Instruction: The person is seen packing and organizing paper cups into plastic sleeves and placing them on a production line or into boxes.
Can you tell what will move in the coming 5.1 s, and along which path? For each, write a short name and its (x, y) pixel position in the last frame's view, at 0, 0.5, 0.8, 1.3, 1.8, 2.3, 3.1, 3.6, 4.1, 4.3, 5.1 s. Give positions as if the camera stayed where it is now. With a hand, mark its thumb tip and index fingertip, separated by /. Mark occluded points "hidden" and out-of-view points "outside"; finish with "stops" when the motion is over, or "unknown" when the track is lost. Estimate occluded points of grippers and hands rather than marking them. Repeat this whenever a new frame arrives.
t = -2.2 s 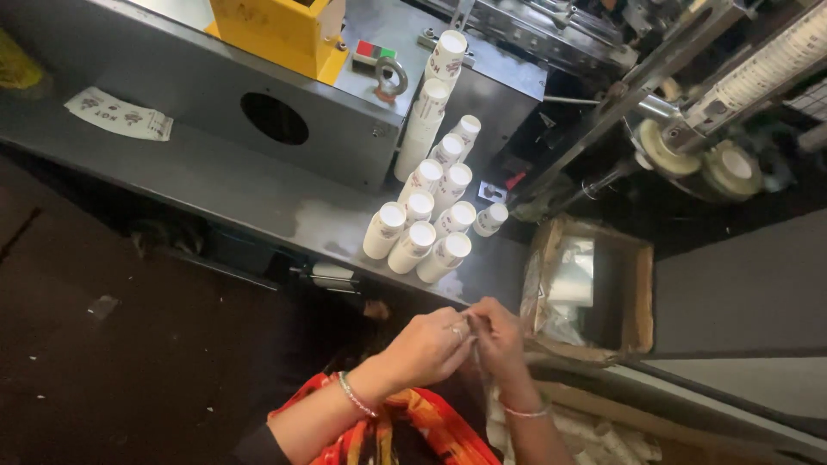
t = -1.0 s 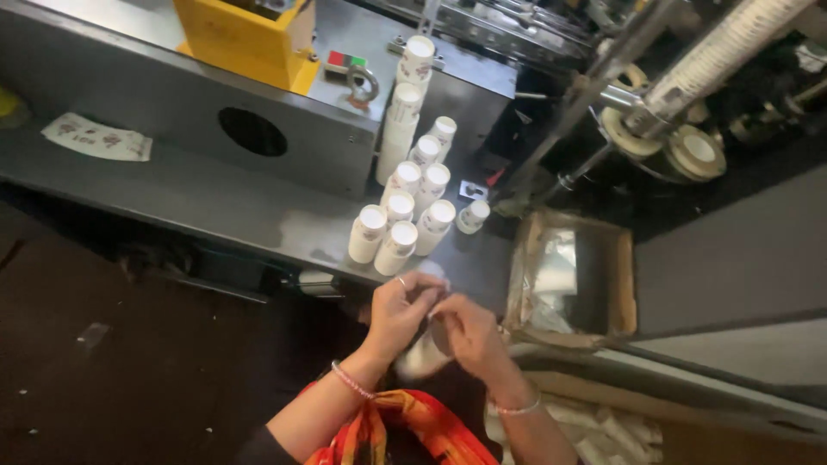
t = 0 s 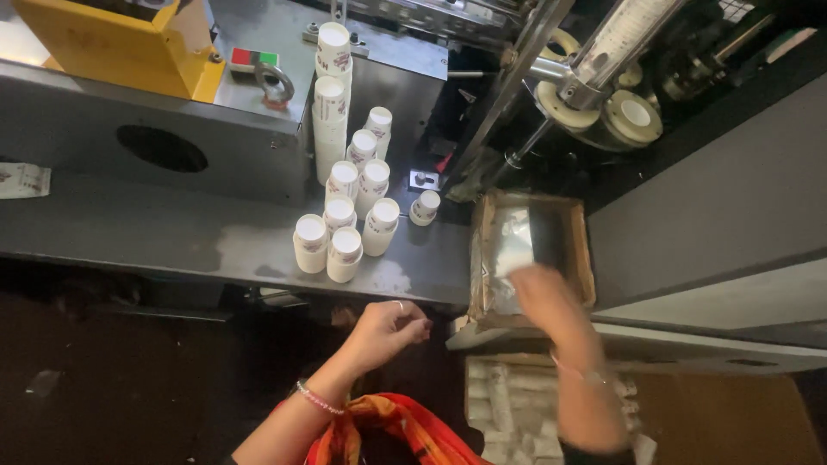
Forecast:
stack of white paper cups: (380, 226) (380, 226) (380, 226) (380, 226) (373, 272) (372, 264) (372, 264) (372, 264) (385, 330) (400, 375) (564, 412)
clear plastic sleeve: hidden (514, 232) (498, 291) (392, 329) (400, 363) (420, 364) (456, 298) (455, 241) (382, 330) (403, 368) (565, 411)
left hand: (421, 321)/(422, 325) (414, 315)/(417, 320) (440, 293)/(438, 286) (389, 295)/(382, 309) (396, 343)/(400, 339) (381, 316)/(391, 305) (378, 301)/(374, 283) (372, 283)/(377, 276) (373, 294)/(373, 287) (394, 287)/(395, 277) (410, 327)/(412, 326)
right hand: (517, 276)/(515, 276) (514, 243)/(506, 224) (513, 283)/(507, 282) (427, 283)/(424, 276) (398, 279)/(396, 258) (422, 326)/(420, 325) (428, 266)/(435, 269) (416, 241)/(417, 236) (399, 273)/(400, 269) (398, 316)/(392, 312) (524, 354)/(532, 348)

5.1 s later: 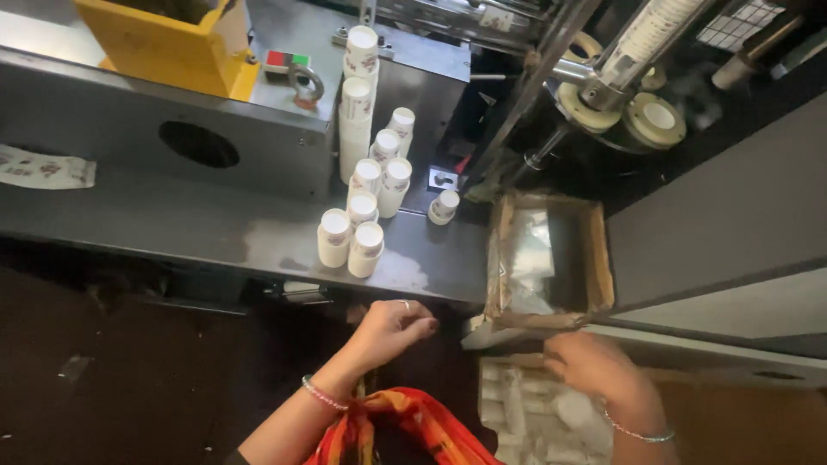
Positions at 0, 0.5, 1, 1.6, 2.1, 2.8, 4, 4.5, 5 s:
stack of white paper cups: (394, 186) (394, 186) (394, 186) (394, 186) (394, 231) (392, 258) (398, 323) (427, 394) (570, 416)
clear plastic sleeve: hidden (532, 240) (535, 267) (429, 335) (395, 367) (413, 356) (401, 327) (435, 378) (570, 416)
left hand: (432, 323)/(433, 323) (424, 321)/(425, 323) (437, 312)/(439, 315) (419, 296)/(410, 310) (400, 343)/(395, 345) (401, 317)/(407, 306) (388, 302)/(390, 301) (437, 360)/(443, 338) (420, 325)/(420, 327)
right hand: (541, 357)/(550, 352) (525, 258)/(521, 247) (538, 263)/(532, 254) (449, 312)/(445, 304) (403, 232)/(410, 212) (433, 329)/(432, 330) (419, 282)/(418, 274) (467, 298)/(469, 298) (538, 349)/(544, 353)

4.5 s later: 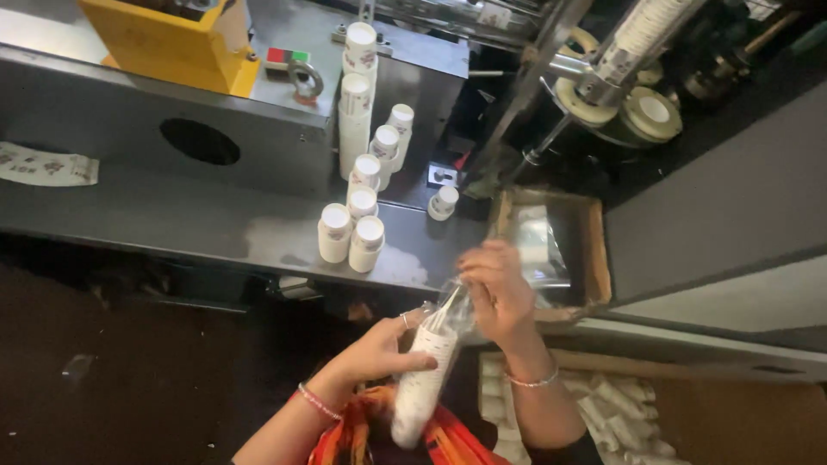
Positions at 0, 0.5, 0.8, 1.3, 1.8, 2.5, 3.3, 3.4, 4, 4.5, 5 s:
stack of white paper cups: (421, 384) (565, 400) hidden hidden hidden hidden hidden hidden hidden hidden hidden
stack of white paper cups: (364, 174) (364, 174) (364, 174) (364, 174) (364, 174) (370, 258) (368, 261) (368, 261) (368, 261) (387, 365) (416, 402)
clear plastic sleeve: (429, 368) (565, 401) hidden hidden hidden hidden hidden hidden hidden hidden hidden
clear plastic sleeve: hidden hidden (529, 240) (508, 271) (396, 326) (385, 355) (409, 376) (411, 369) (410, 265) (392, 363) (417, 397)
left hand: (430, 352)/(436, 330) (412, 319)/(413, 321) (420, 324)/(420, 327) (425, 295)/(432, 296) (384, 298)/(379, 311) (393, 351)/(385, 351) (389, 342)/(377, 354) (394, 347)/(379, 355) (372, 272)/(376, 268) (374, 293)/(375, 287) (444, 363)/(436, 346)
right hand: (456, 287)/(457, 287) (530, 337)/(537, 341) (520, 255)/(521, 246) (517, 270)/(512, 267) (404, 288)/(404, 286) (382, 265)/(395, 248) (398, 355)/(404, 349) (396, 340)/(402, 340) (403, 233)/(398, 234) (394, 296)/(392, 294) (443, 356)/(449, 340)

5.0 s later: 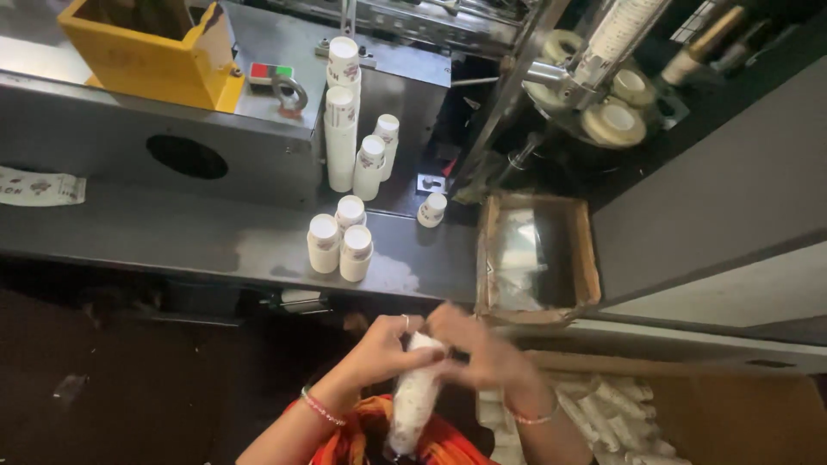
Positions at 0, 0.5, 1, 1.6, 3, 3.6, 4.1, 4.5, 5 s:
stack of white paper cups: (368, 167) (368, 167) (368, 167) (368, 167) (368, 167) (368, 167) (383, 303) (409, 385) (414, 389)
clear plastic sleeve: hidden hidden (497, 251) (406, 338) (410, 371) (417, 322) (371, 299) (405, 378) (414, 386)
left hand: (440, 358)/(433, 342) (424, 327)/(427, 329) (404, 308)/(411, 308) (392, 303)/(385, 314) (376, 327)/(380, 324) (384, 325)/(383, 324) (353, 300)/(355, 299) (382, 296)/(390, 291) (432, 365)/(429, 345)
right hand: (439, 350)/(445, 335) (518, 266)/(518, 271) (504, 245)/(502, 237) (422, 295)/(420, 295) (407, 320)/(405, 329) (399, 286)/(404, 290) (379, 282)/(383, 275) (396, 332)/(390, 330) (442, 382)/(457, 368)

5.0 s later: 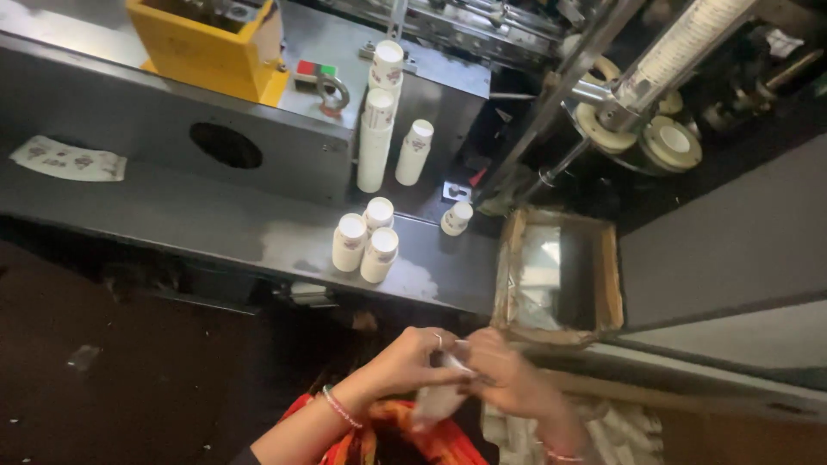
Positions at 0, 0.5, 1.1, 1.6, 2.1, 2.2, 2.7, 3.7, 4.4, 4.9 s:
stack of white paper cups: (413, 152) (413, 152) (413, 152) (413, 152) (394, 173) (400, 208) (399, 273) stops
clear plastic sleeve: hidden (535, 257) (520, 309) (406, 340) (392, 344) (397, 350) (405, 372) (407, 359) (419, 365) (426, 386)
white paper cup: hidden hidden hidden hidden hidden hidden hidden (424, 241) (416, 263) (416, 263)
left hand: (459, 371)/(456, 350) (440, 338)/(436, 337) (450, 313)/(449, 310) (397, 307)/(400, 313) (398, 335)/(386, 339) (401, 338)/(389, 342) (402, 349)/(399, 350) (404, 346)/(402, 346) (408, 353)/(415, 350) (405, 326)/(411, 320)
right hand: (468, 388)/(483, 375) (533, 271)/(536, 270) (527, 296)/(523, 294) (443, 248)/(439, 250) (390, 201)/(416, 175) (397, 236)/(414, 208) (409, 293)/(417, 271) (435, 248)/(444, 236) (432, 282)/(439, 274) (440, 331)/(436, 337)

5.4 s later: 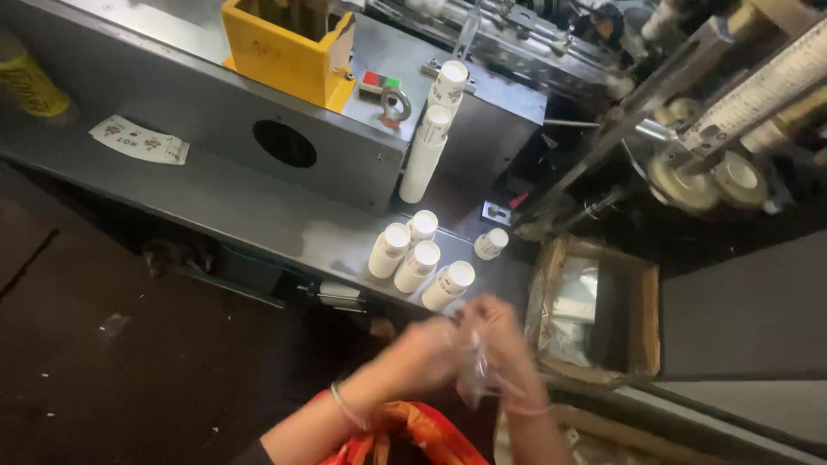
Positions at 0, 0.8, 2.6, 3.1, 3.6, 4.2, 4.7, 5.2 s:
stack of white paper cups: (447, 285) (452, 378) hidden hidden hidden hidden hidden hidden
clear plastic sleeve: (478, 366) (449, 371) hidden hidden hidden hidden hidden hidden
long stack of white paper cups: hidden hidden hidden outside (460, 299) (479, 288) (479, 286) (485, 287)
left hand: (465, 353)/(459, 349) (432, 307)/(436, 301) (488, 327)/(483, 326) (474, 305)/(470, 310) (400, 252)/(396, 243) (436, 318)/(431, 291) (409, 310)/(405, 307) (428, 303)/(427, 312)

